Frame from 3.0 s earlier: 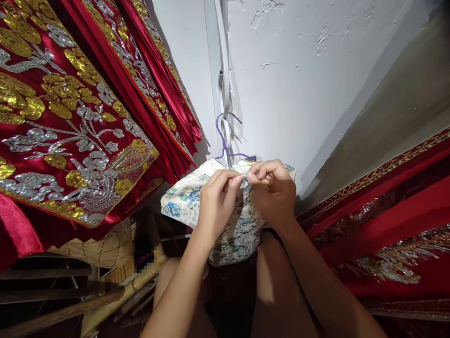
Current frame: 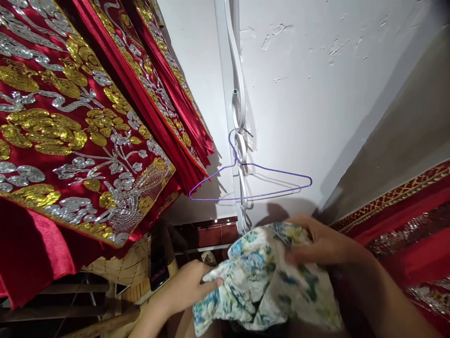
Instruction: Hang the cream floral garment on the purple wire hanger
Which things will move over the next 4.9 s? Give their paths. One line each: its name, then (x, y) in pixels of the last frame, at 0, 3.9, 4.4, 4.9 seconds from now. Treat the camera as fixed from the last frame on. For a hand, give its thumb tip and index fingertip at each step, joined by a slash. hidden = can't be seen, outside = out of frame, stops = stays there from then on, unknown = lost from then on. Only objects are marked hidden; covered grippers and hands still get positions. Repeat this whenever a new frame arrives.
cream floral garment: (264, 277) (191, 305) (231, 226) (228, 233)
purple wire hanger: (243, 177) (190, 248) (265, 150) (250, 171)
left hand: (221, 282)/(207, 294) (245, 230)/(237, 245) (190, 240)/(210, 227) (232, 271)/(227, 260)
right hand: (287, 260)/(269, 246) (261, 255)/(243, 211) (300, 206)/(302, 174) (276, 272)/(272, 254)

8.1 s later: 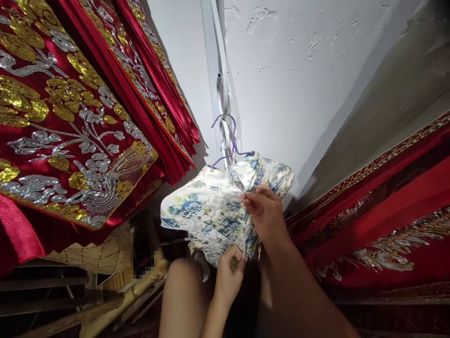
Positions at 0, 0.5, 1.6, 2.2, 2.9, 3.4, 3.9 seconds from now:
cream floral garment: (225, 208) (229, 201) (237, 201) (249, 218) (245, 268) (229, 245) (210, 227)
left hand: (244, 257)/(243, 264) (238, 250)/(239, 249) (167, 206)/(170, 197) (206, 223)/(208, 221) (234, 246)/(241, 236) (194, 250)/(193, 245) (162, 212)/(165, 218)
right hand: (247, 194)/(258, 195) (246, 186)/(255, 189) (243, 225)/(250, 225) (270, 236)/(273, 231) (247, 249)/(239, 260) (252, 196)/(242, 187) (248, 201)/(251, 205)

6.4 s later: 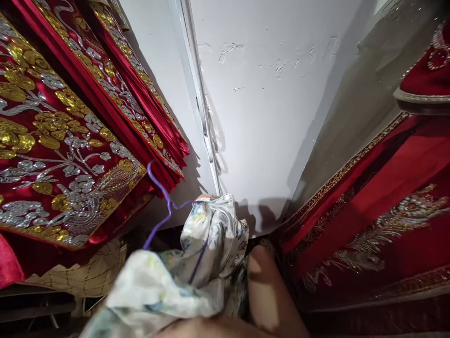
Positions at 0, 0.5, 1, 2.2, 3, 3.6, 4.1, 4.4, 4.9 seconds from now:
cream floral garment: (223, 238) (188, 241) (201, 237) (205, 226) (208, 213) (207, 217) (203, 223) (210, 218) (212, 215)
purple wire hanger: (209, 185) (206, 169) stops

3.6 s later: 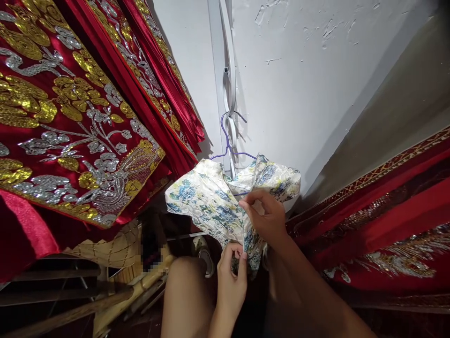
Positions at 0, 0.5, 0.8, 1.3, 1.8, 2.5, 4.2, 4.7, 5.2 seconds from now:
cream floral garment: (226, 205) (224, 210) (229, 206) (229, 203) (230, 204) (233, 201) (242, 230) (242, 257) (227, 228)
left hand: (243, 252)/(245, 257) (250, 259)/(251, 268) (249, 257)/(251, 265) (249, 257)/(251, 264) (250, 261)/(253, 268) (247, 227)/(248, 216) (261, 236)/(264, 244) (239, 258)/(238, 237) (175, 226)/(182, 219)
right hand: (244, 201)/(244, 205) (255, 157)/(261, 163) (242, 203)/(239, 196) (246, 200)/(241, 198) (253, 193)/(249, 197) (263, 184)/(269, 200) (274, 235)/(270, 241) (236, 257)/(233, 251) (247, 184)/(248, 186)

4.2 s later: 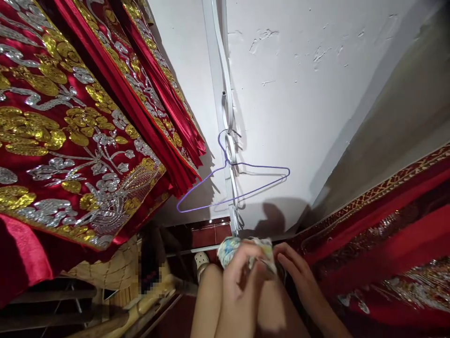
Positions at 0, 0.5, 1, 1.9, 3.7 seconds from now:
cream floral garment: (243, 252) (243, 283) (228, 247) (237, 251) (242, 238)
left hand: (263, 260)/(267, 268) (240, 284)/(239, 258) (175, 243)/(182, 235) (183, 202)/(188, 201) (177, 205)/(178, 205)
right hand: (278, 255)/(274, 262) (236, 283)/(233, 276) (248, 198)/(249, 201) (266, 223)/(270, 223) (309, 185)/(287, 184)

